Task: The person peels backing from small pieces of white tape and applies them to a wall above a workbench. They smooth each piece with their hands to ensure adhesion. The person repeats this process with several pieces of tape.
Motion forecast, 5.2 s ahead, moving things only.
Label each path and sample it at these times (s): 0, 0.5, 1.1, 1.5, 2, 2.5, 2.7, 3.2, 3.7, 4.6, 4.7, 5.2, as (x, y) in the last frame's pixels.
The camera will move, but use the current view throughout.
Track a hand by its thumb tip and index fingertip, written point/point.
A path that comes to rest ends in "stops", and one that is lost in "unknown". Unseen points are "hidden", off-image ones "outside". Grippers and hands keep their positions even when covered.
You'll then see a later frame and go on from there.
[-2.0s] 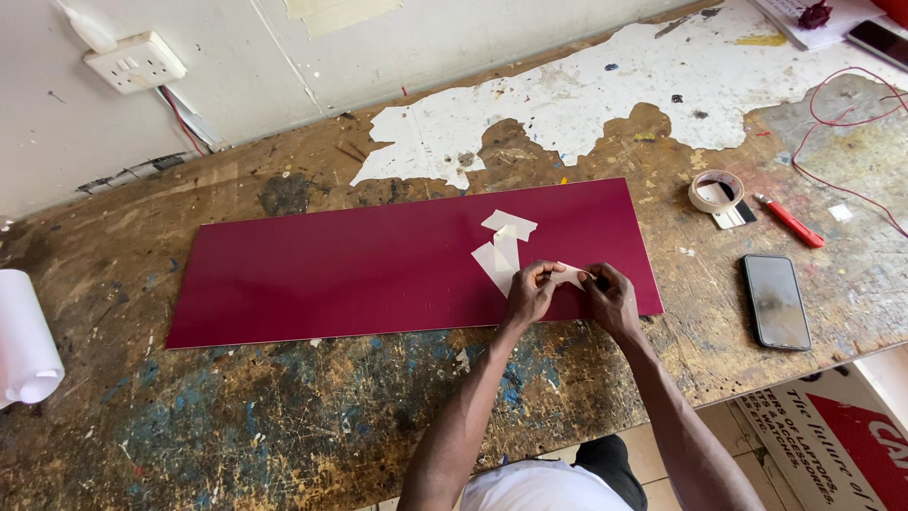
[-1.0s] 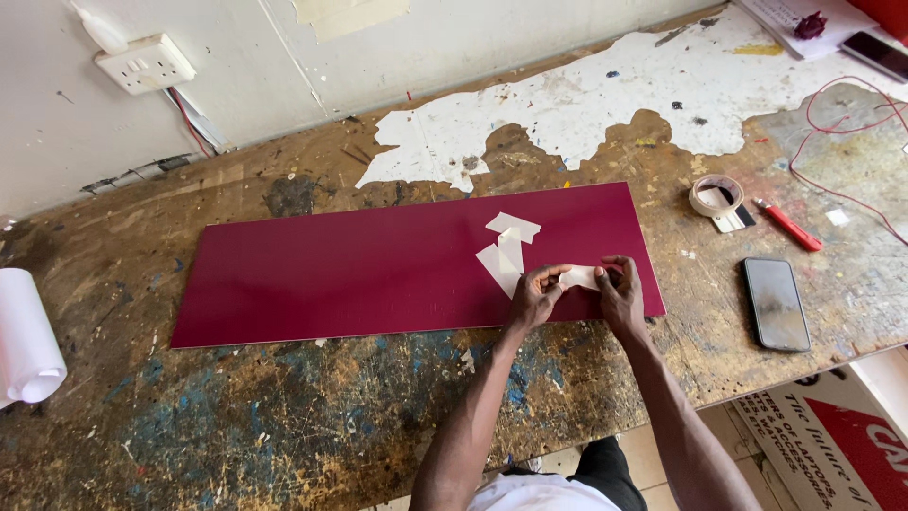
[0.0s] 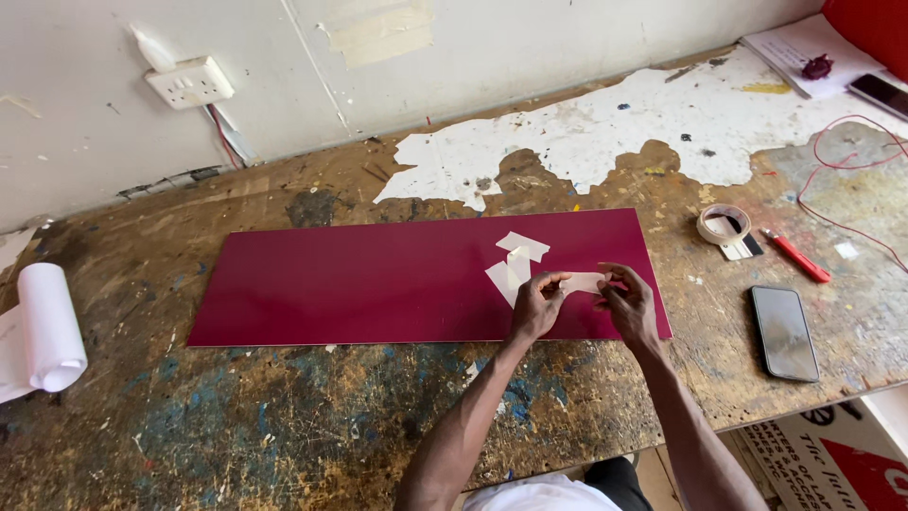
short strip of masking tape: (583, 282) (567, 279) (541, 283) (543, 283) (548, 274) (589, 235) (597, 229) (558, 218) (508, 181) (482, 106) (484, 105) (495, 98)
left hand: (565, 288)/(570, 273) (551, 286)/(555, 274) (534, 286)/(526, 283) (526, 293)/(527, 279) (529, 287)/(533, 267) (567, 250)/(576, 228) (575, 242)/(584, 223) (540, 231)/(546, 211) (490, 192)/(495, 174) (464, 114)/(468, 97) (467, 115)/(470, 97) (476, 107)/(481, 89)
right hand: (599, 281)/(598, 266) (585, 281)/(583, 280) (554, 286)/(550, 280) (558, 282)/(556, 276) (562, 276)/(560, 267) (605, 235)/(602, 226) (613, 231)/(610, 220) (574, 215)/(574, 207) (523, 184)/(524, 173) (495, 102)/(495, 100) (496, 102)/(496, 99) (510, 95)/(511, 92)

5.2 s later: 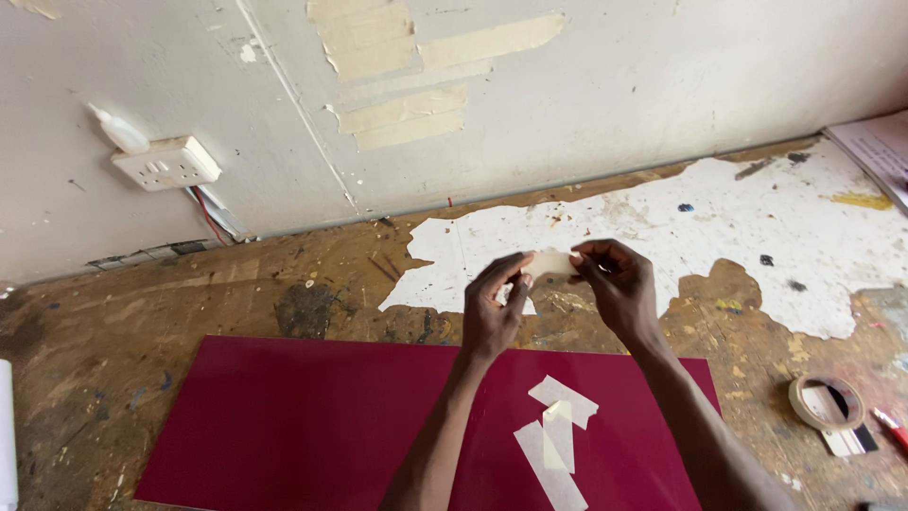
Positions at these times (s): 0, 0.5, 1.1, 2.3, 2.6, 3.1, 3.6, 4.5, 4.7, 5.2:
short strip of masking tape: (552, 263) (552, 277) (540, 287) (524, 171) (520, 139) (502, 114) (493, 88) stops
left hand: (525, 276)/(534, 254) (528, 289)/(533, 268) (519, 292)/(523, 277) (507, 180)/(509, 163) (502, 147)/(504, 131) (484, 114)/(482, 102) (480, 94)/(475, 77) (475, 87)/(465, 81) (476, 88)/(463, 82) (469, 96)/(477, 95)
right hand: (573, 257)/(573, 251) (571, 271)/(571, 268) (556, 283)/(556, 282) (540, 162)/(544, 166) (533, 133)/(538, 137) (517, 109)/(520, 110) (510, 85)/(515, 89) (509, 79)/(513, 85) (505, 78)/(515, 86) (507, 101)/(493, 92)

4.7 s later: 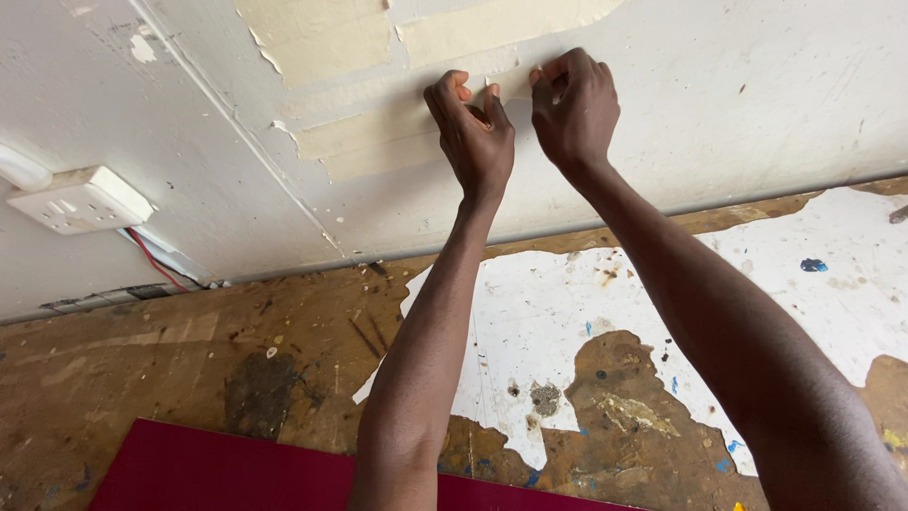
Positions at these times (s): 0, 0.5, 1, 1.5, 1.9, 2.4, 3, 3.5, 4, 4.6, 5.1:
left hand: (490, 90)/(468, 80) (478, 103)/(490, 101) (461, 116)/(499, 81) (483, 149)/(509, 98) (487, 148)/(509, 83) (472, 145)/(509, 80) (486, 186)/(489, 117) outside outside outside outside
right hand: (538, 74)/(553, 85) (539, 110)/(516, 95) (575, 147)/(528, 97) (559, 165)/(524, 95) (550, 140)/(526, 82) (567, 140)/(515, 74) (540, 241)/(513, 174) outside outside outside outside

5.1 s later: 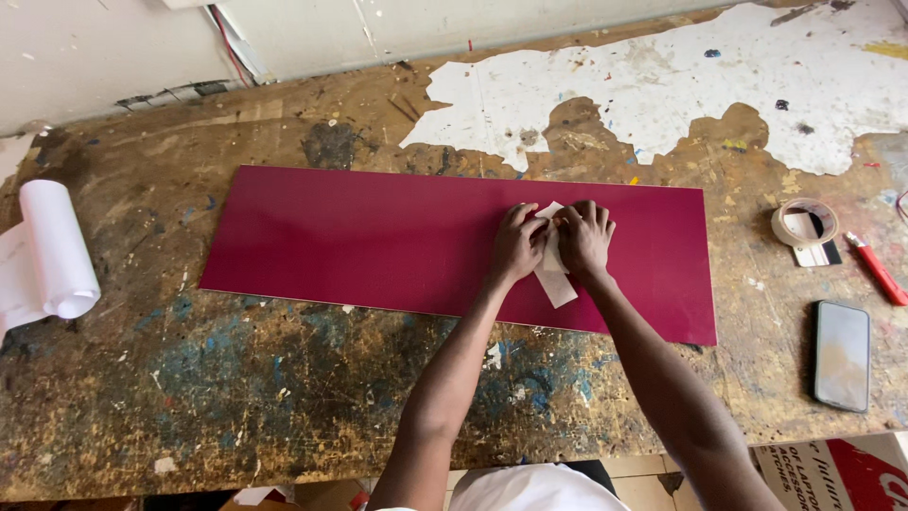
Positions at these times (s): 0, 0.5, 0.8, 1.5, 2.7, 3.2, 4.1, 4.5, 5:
right hand: (553, 221)/(558, 220) (557, 228)/(560, 223) (556, 226)/(559, 225) (561, 233)/(563, 234) (567, 247)/(567, 245) (566, 248)/(566, 246) (572, 261)/(573, 258) (574, 266)/(576, 266) (578, 278)/(581, 278)

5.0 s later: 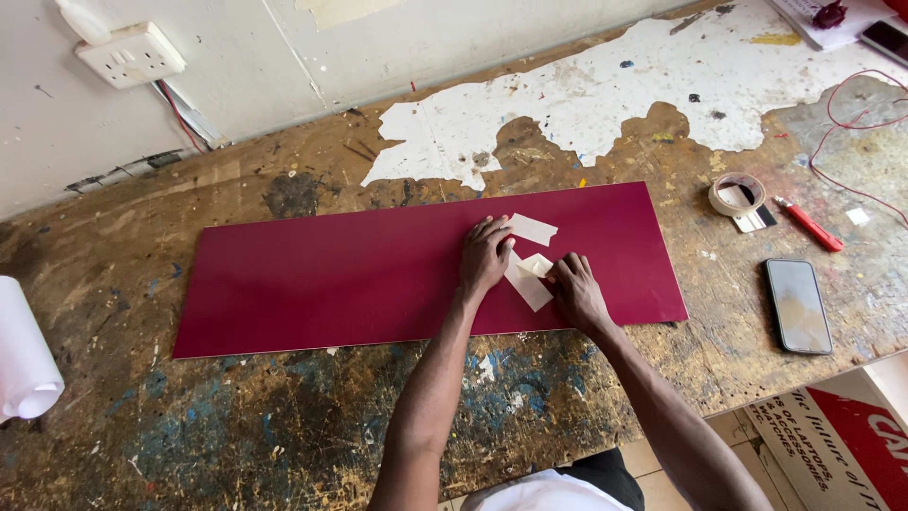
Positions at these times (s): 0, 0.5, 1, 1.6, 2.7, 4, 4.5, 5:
longer strip of masking tape: (535, 267) (538, 270) (543, 276) (548, 284) (560, 277) (552, 149) (501, 41) outside
left hand: (512, 239)/(512, 229) (513, 239)/(512, 228) (513, 238)/(512, 226) (511, 238)/(511, 227) (540, 277)/(546, 272) (522, 156)/(526, 151) (471, 44)/(474, 40) outside
right hand: (549, 279)/(552, 278) (555, 283)/(557, 283) (559, 290)/(562, 290) (568, 298)/(571, 299) (582, 287)/(578, 287) (578, 143)/(585, 141) (522, 33)/(528, 31) outside

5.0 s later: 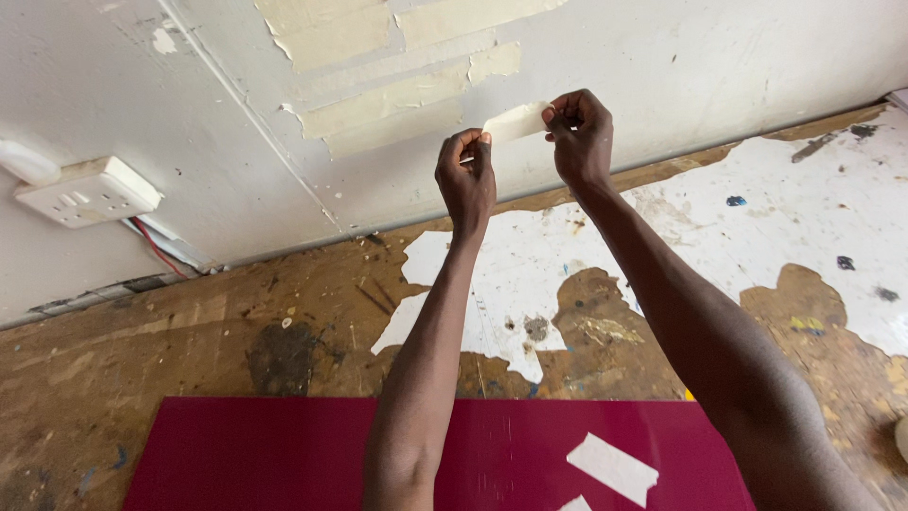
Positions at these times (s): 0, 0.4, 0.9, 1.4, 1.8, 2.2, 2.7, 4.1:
longer strip of masking tape: (516, 122) (493, 92) (489, 88) (491, 89) (490, 89) (487, 91) (487, 91) hidden
left hand: (484, 136)/(486, 137) (463, 107)/(464, 106) (459, 103)/(462, 101) (481, 127)/(496, 110) (463, 137)/(484, 99) (450, 151)/(472, 105) (441, 153)/(469, 104) (552, 489)/(551, 468)
right hand: (547, 113)/(551, 115) (523, 85)/(528, 88) (519, 77)/(524, 81) (523, 86)/(525, 91) (541, 132)/(504, 87) (531, 131)/(507, 78) (538, 143)/(499, 95) outside/(595, 491)

